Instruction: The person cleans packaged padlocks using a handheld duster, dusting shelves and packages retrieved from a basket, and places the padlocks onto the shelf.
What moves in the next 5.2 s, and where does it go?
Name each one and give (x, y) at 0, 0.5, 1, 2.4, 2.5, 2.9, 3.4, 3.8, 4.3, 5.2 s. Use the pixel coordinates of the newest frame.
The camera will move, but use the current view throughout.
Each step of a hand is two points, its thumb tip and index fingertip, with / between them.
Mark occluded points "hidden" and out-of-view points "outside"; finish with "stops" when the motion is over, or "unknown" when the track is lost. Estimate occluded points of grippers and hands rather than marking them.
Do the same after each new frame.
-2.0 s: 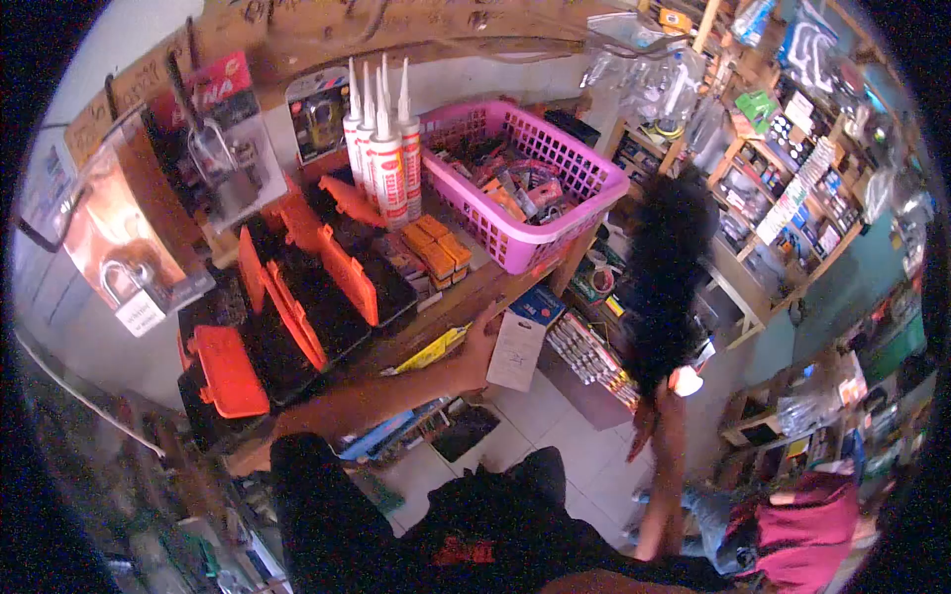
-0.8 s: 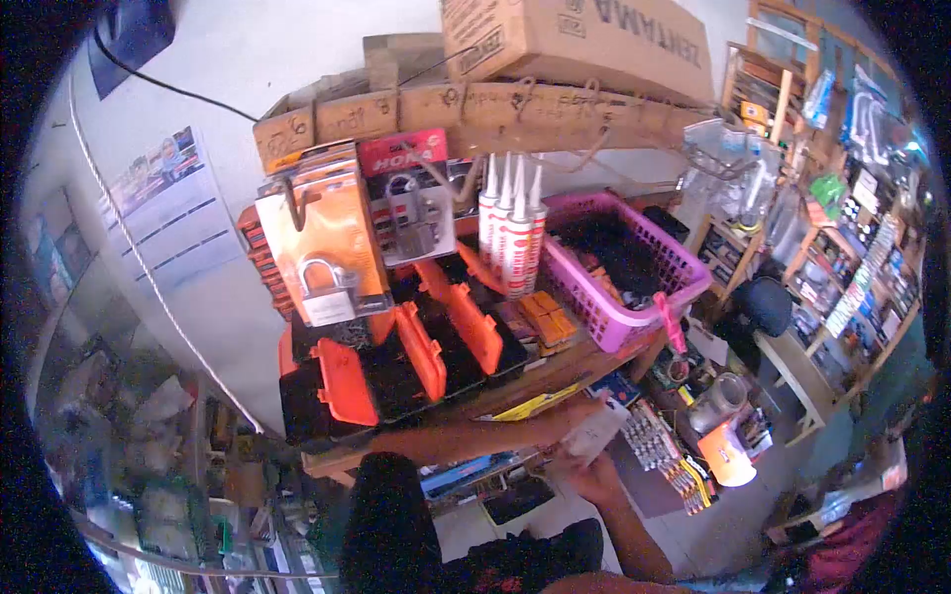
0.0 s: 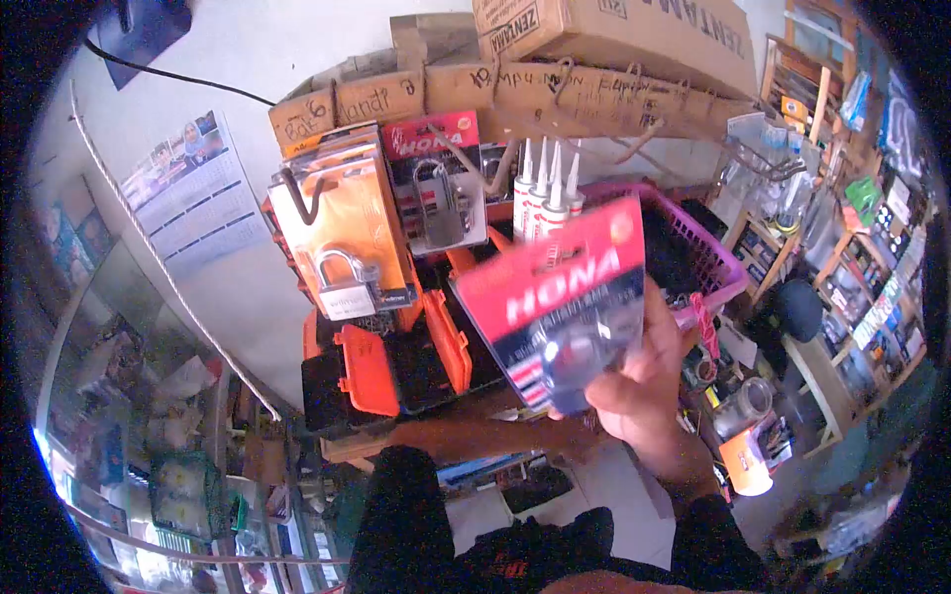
black feather duster with pink handle: (672, 270) (672, 270) (672, 270) (676, 248) (695, 236) (690, 238) (702, 240) stops
large HONA padlock in red and black pack: (559, 306) (512, 241) (489, 263) (416, 185) stops
small HONA padlock in red and black pack: hidden hidden hidden hidden (679, 280) (679, 280) (679, 280) (679, 280) (689, 284) (638, 406)
right hand: (596, 379)/(604, 264) (544, 292)/(528, 234) (505, 292)/(507, 233) (717, 316)/(716, 297) (735, 299)/(732, 271) (740, 280)/(733, 265) (758, 284)/(755, 269) (693, 289)/(687, 261) (698, 306)/(690, 288) (641, 413)/(647, 401)

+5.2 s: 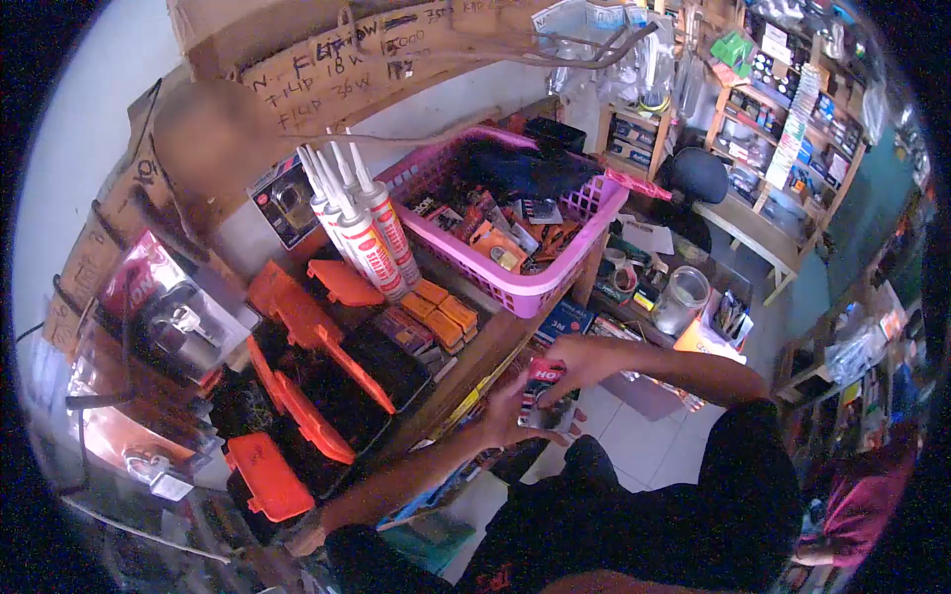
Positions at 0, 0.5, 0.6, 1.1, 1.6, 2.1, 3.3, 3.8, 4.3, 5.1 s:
black feather duster with pink handle: (541, 174) (542, 170) (537, 169) (586, 222) (558, 420) (576, 417) (607, 443) (591, 438) (620, 450) (587, 429)
small HONA padlock in red and black pack: (544, 395) (550, 408) (548, 403) (540, 382) (529, 387) (516, 392) (543, 425) (531, 436) (549, 423) (534, 431)
left hand: (524, 363)/(566, 377) (535, 380)/(574, 402) (533, 372)/(573, 400) (522, 355)/(558, 365) (530, 360)/(550, 362) (493, 354)/(543, 350) (537, 375)/(549, 384) (540, 419)/(536, 375) (541, 413)/(538, 373) (532, 437)/(527, 374)
right hand: (546, 410)/(552, 383) (607, 172)/(614, 158) (610, 175)/(612, 162) (645, 317)/(642, 302) (607, 476)/(604, 476) (614, 485)/(608, 482) (646, 493)/(651, 508) (632, 494)/(635, 511) (645, 499)/(644, 514) (611, 482)/(617, 494)

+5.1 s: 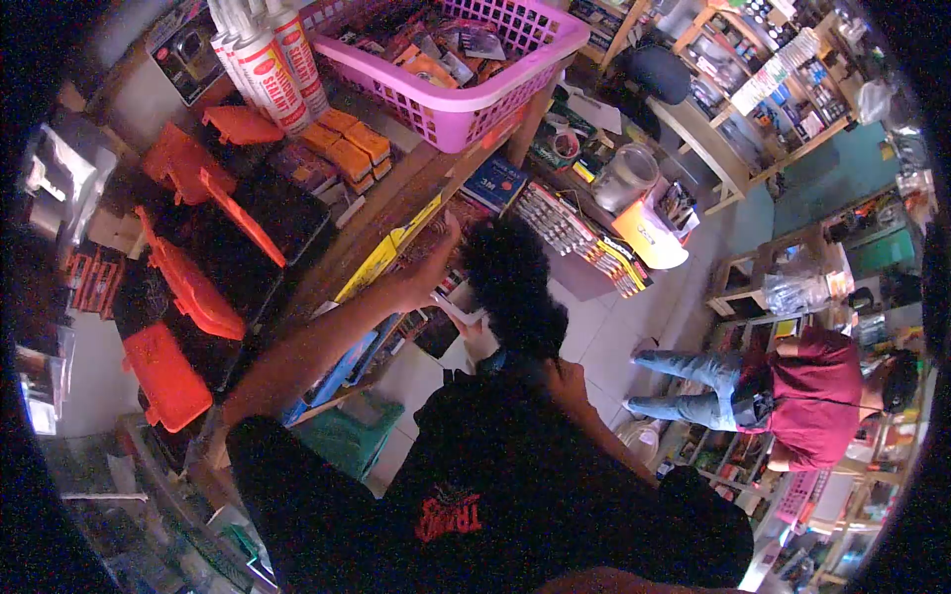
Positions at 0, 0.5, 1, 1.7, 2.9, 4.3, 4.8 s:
black feather duster with pink handle: (519, 294) (578, 306) (518, 296) (534, 314) (518, 310) (508, 340) (509, 334)
small HONA padlock in red and black pack: (458, 291) (475, 266) (457, 287) (472, 273) (457, 291) (469, 245) (476, 249)
left hand: (455, 299)/(450, 223) (451, 251)/(459, 234) (450, 247)/(447, 211) (461, 270)/(449, 218) (449, 268)/(456, 225) (418, 193)/(485, 235) (437, 201)/(496, 235)
right hand: (545, 359)/(552, 375) (591, 370)/(582, 391) (553, 360)/(554, 383) (561, 368)/(563, 388) (561, 359)/(570, 388) (575, 385)/(590, 403) (574, 382)/(587, 405)

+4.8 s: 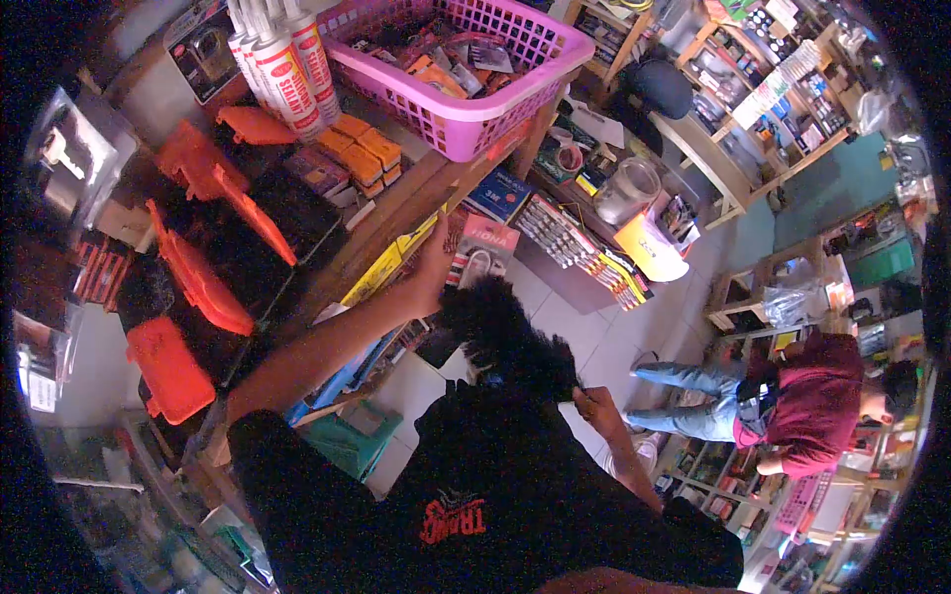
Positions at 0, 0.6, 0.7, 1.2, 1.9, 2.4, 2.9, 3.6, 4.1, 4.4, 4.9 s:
black feather duster with pink handle: (511, 342) (509, 338) (505, 338) (521, 339) (536, 319) (537, 327) (539, 291) (529, 296) (514, 298) (503, 295) (519, 309)
small HONA padlock in red and black pack: (481, 255) (480, 253) (478, 251) (476, 257) (480, 242) (480, 244) (476, 279) (474, 287) (461, 302) (477, 301) (486, 271)
left hand: (445, 207)/(501, 242) (444, 213)/(489, 235) (442, 216)/(489, 241) (442, 210)/(498, 247) (451, 207)/(505, 249) (456, 212)/(495, 242) (449, 216)/(496, 238) (445, 223)/(475, 268) (414, 240)/(462, 267) (448, 242)/(485, 261) (451, 218)/(499, 248)
right hand: (575, 390)/(587, 413) (568, 387)/(580, 410) (571, 387)/(582, 412) (586, 382)/(599, 404) (617, 368)/(631, 380) (618, 366)/(629, 378) (598, 365)/(596, 375) (585, 370)/(586, 375) (569, 373)/(570, 378) (563, 367)/(560, 371) (590, 363)/(591, 378)

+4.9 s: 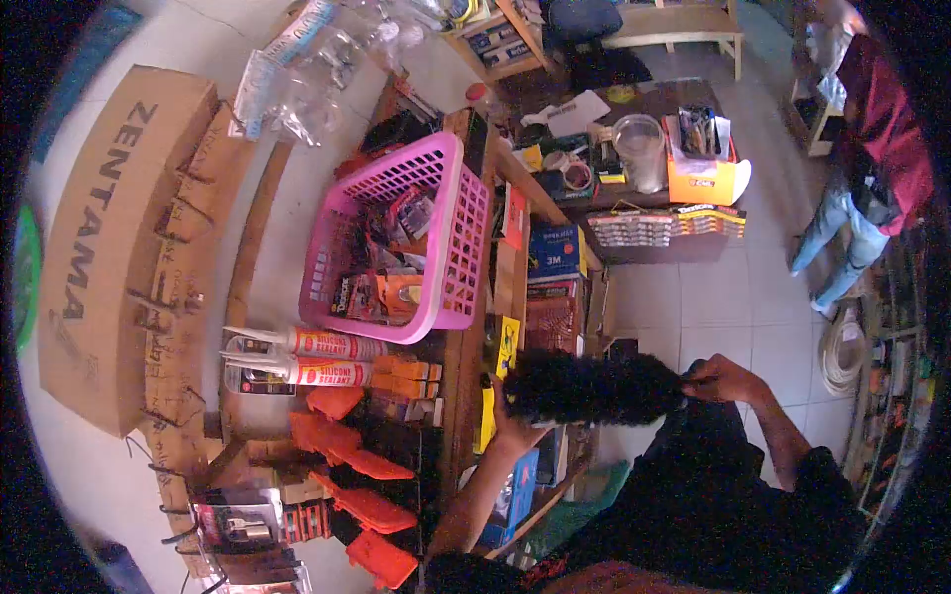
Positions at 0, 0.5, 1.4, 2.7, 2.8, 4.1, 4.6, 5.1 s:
black feather duster with pink handle: (597, 389) (600, 407) (615, 397) (628, 388) (623, 390) (604, 381) (603, 390) (623, 331)
small HONA padlock in red and black pack: (544, 388) (529, 365) (520, 370) (521, 375) (526, 367) (518, 376) (528, 375) (522, 394)
left hand: (488, 376)/(544, 361) (478, 375)/(535, 357) (476, 373)/(525, 357) (479, 372)/(527, 352) (483, 369)/(527, 352) (490, 361)/(518, 357) (498, 367)/(536, 359) (473, 379)/(532, 366)
right hand: (686, 390)/(700, 398) (689, 398)/(707, 402) (706, 386)/(725, 388) (709, 374)/(732, 378) (708, 374)/(727, 375) (677, 402)/(696, 408) (678, 412)/(694, 410) (708, 375)/(719, 398)

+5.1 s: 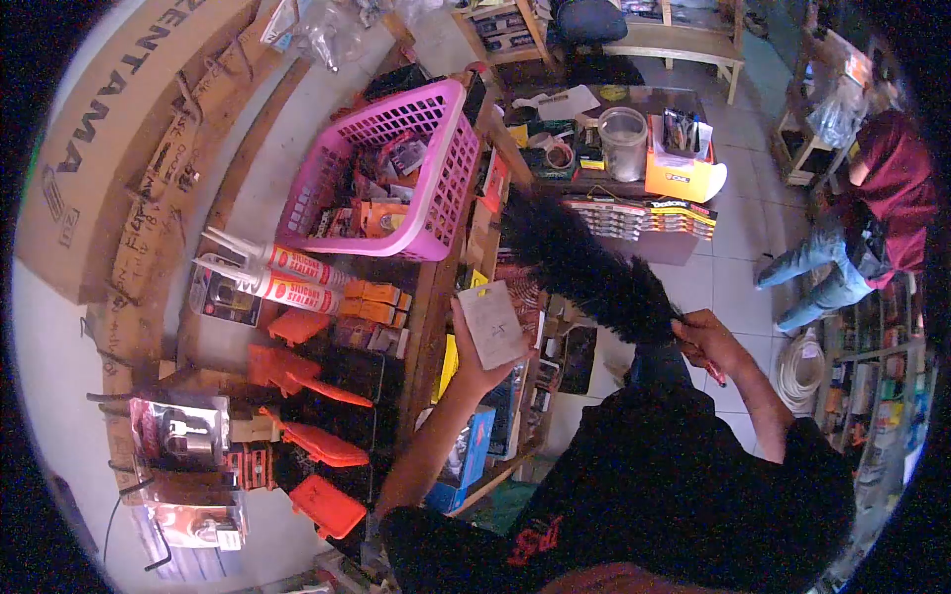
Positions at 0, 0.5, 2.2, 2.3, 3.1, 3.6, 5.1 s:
black feather duster with pink handle: (594, 276) (566, 340) (536, 344) (531, 354) (532, 357) (528, 331) (547, 306)
small HONA padlock in red and black pack: (492, 324) (487, 311) (480, 291) (484, 302) (482, 304) hidden (489, 328)
left hand: (446, 303)/(504, 296) (457, 303)/(502, 286) (457, 309)/(493, 288) (540, 325)/(536, 320) (469, 306)/(507, 290) (482, 311)/(515, 294) (459, 306)/(496, 284)
right hand: (675, 325)/(685, 350) (650, 357)/(667, 366) (614, 362)/(638, 380) (613, 364)/(639, 381) (621, 361)/(640, 377) (622, 373)/(639, 386) (629, 355)/(631, 361)

